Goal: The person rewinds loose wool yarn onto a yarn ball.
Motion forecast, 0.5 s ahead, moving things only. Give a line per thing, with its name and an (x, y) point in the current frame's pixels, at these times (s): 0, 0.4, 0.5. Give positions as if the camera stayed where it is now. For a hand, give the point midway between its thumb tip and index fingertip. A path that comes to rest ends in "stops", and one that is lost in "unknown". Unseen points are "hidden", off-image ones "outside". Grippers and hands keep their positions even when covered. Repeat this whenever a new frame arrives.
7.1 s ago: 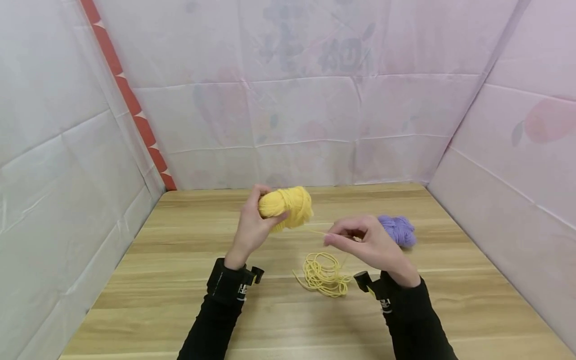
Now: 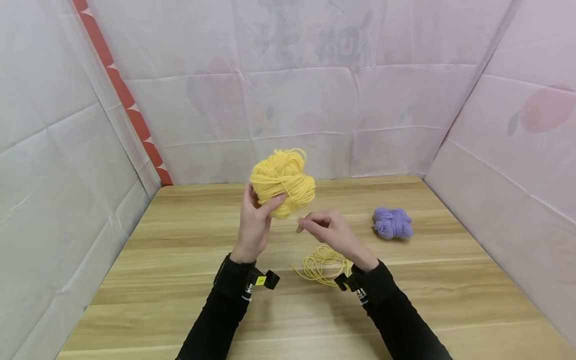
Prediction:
right hand: (309, 229) (323, 233) (326, 232)

